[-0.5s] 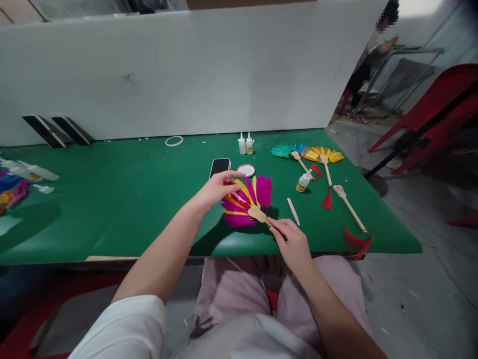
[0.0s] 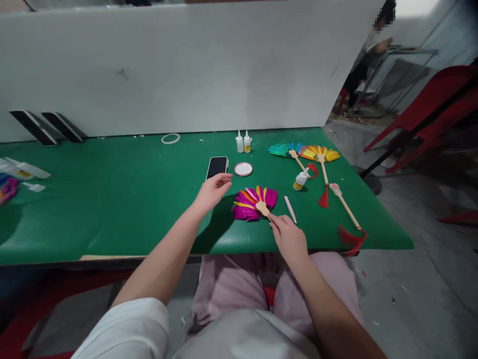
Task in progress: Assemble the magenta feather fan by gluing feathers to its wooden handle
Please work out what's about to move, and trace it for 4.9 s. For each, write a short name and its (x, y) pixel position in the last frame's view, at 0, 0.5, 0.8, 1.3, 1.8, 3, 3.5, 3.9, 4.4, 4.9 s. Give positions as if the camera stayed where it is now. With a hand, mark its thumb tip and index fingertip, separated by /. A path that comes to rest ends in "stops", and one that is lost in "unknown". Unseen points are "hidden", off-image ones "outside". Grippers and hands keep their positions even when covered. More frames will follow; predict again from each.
magenta feather fan with wooden handle: (259, 205) (259, 208) (259, 208) (259, 207) (259, 207) (257, 208) (255, 176) (254, 180) (257, 183) (259, 186)
left hand: (233, 183)/(234, 177) (252, 209)/(255, 199) (253, 207)/(256, 200) (255, 206)/(255, 196) (256, 202)/(256, 192) (256, 192)/(258, 185) (224, 169)/(236, 170) (254, 189)/(258, 191) (256, 190)/(257, 193) (258, 193)/(258, 196)
right hand: (272, 224)/(268, 214) (271, 227)/(267, 217) (271, 227)/(266, 216) (271, 227)/(266, 217) (270, 227)/(266, 217) (271, 227)/(265, 217) (261, 200)/(258, 195) (272, 161)/(278, 157) (273, 170)/(277, 158) (274, 170)/(276, 162)

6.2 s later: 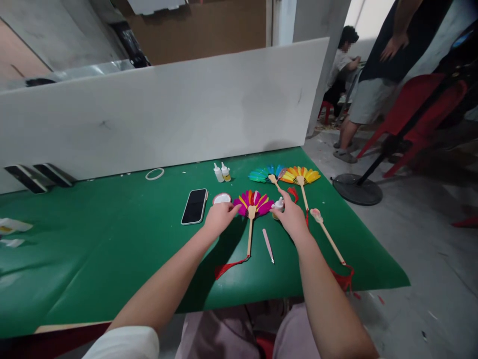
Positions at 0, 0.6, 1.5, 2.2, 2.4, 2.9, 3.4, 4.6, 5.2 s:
magenta feather fan with wooden handle: (252, 208) (253, 208) (255, 207) (252, 198) (230, 213) (246, 230) stops
left hand: (245, 207)/(240, 214) (264, 216)/(262, 203) (257, 204)/(256, 196) (234, 209)/(237, 224) (234, 212)/(238, 212) (250, 232)/(250, 236) (251, 234)/(252, 235) (253, 236)/(252, 238) (253, 236)/(254, 229)
right hand: (273, 209)/(278, 189) (281, 208)/(285, 188) (282, 212)/(289, 191) (250, 220)/(254, 225) (235, 238)/(242, 241) (264, 213)/(269, 221) (267, 215)/(263, 210) (264, 213)/(267, 216) (266, 213)/(269, 210)

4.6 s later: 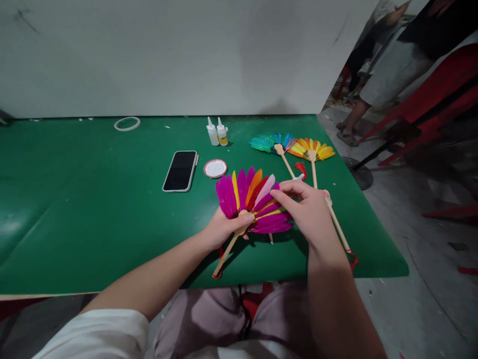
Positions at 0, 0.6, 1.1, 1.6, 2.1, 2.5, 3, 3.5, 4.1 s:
magenta feather fan with wooden handle: (247, 210) (247, 210) (235, 188) (248, 179) (246, 181) (246, 181) (246, 181) (247, 179) (255, 187)
pink tweezers: (271, 237) (271, 237) (271, 237) (271, 237) (271, 237) (269, 226) (260, 200) hidden hidden
left hand: (255, 216)/(252, 217) (255, 217)/(255, 207) (241, 189)/(240, 188) (237, 187)/(226, 167) (217, 179)/(215, 161) (222, 176)/(211, 155) (218, 174)/(211, 154) (235, 193)/(247, 190) (260, 213)/(268, 209)
right hand: (274, 191)/(275, 194) (275, 191)/(279, 188) (295, 181)/(292, 174) (314, 173)/(312, 167) (279, 191)/(276, 204) (260, 218)/(264, 213) (257, 195)/(254, 190) (287, 185)/(304, 163) (285, 187)/(299, 167)

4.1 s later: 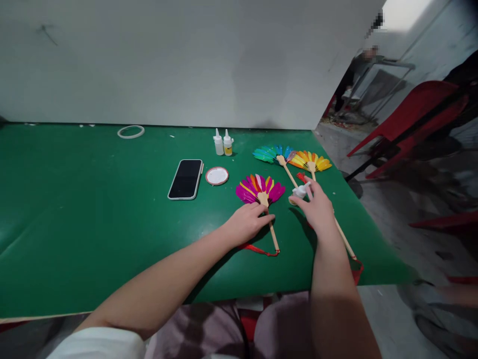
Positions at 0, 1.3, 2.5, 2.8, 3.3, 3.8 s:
magenta feather fan with wooden handle: (262, 195) (264, 170) (247, 189) stops
left hand: (268, 220)/(274, 217) (225, 173)/(221, 160) (254, 206)/(256, 207) (252, 204)/(254, 205) stops
right hand: (291, 195)/(303, 176) (259, 199)/(264, 206) (258, 199)/(260, 202) (257, 199)/(259, 201) (258, 198)/(257, 200) (257, 198)/(257, 205)

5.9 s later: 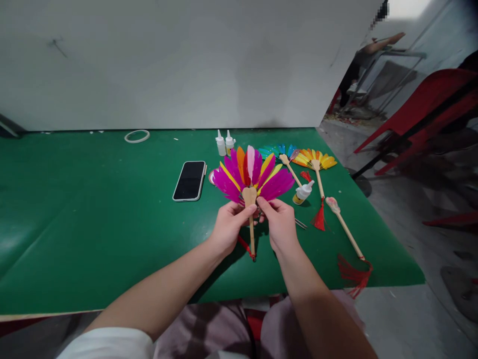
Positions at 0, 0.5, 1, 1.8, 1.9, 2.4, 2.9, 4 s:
magenta feather fan with wooden handle: (250, 188) (250, 188) (249, 186) (254, 184) (255, 184) (255, 184) (255, 185) (240, 185)
left hand: (256, 205)/(254, 207) (256, 205)/(256, 205) (255, 206)/(253, 207) (240, 193)/(238, 192) (239, 193)/(238, 194) (242, 195)/(241, 193) (241, 194)/(243, 190) (263, 216)/(261, 208)
right hand: (258, 197)/(258, 207) (259, 197)/(258, 205) (256, 198)/(255, 203) (251, 201)/(251, 204) (252, 200)/(252, 204) (254, 198)/(254, 203) (254, 201)/(255, 201) (242, 212)/(252, 186)

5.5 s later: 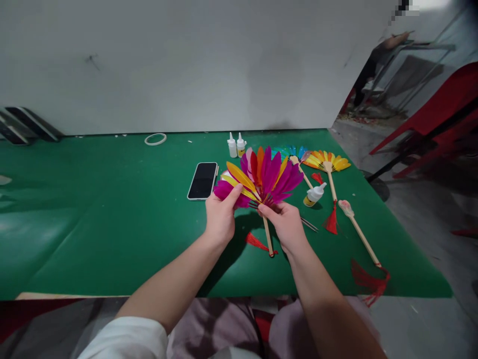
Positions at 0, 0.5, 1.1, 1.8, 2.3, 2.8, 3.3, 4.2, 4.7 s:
magenta feather fan with wooden handle: (260, 189) (260, 190) (262, 192) (259, 198) stops
left hand: (241, 186)/(238, 178) (243, 183)/(238, 174) (244, 187)/(240, 184) (233, 188)/(231, 189) (237, 192)/(231, 180) (239, 193)/(231, 173) (235, 193)/(228, 173) (239, 197)/(233, 175) (240, 200)/(234, 176)
right hand: (259, 205)/(260, 206) (259, 205)/(260, 206) (262, 202)/(260, 200) (262, 210)/(263, 208) (261, 208)/(266, 217) (259, 207)/(263, 213) stops

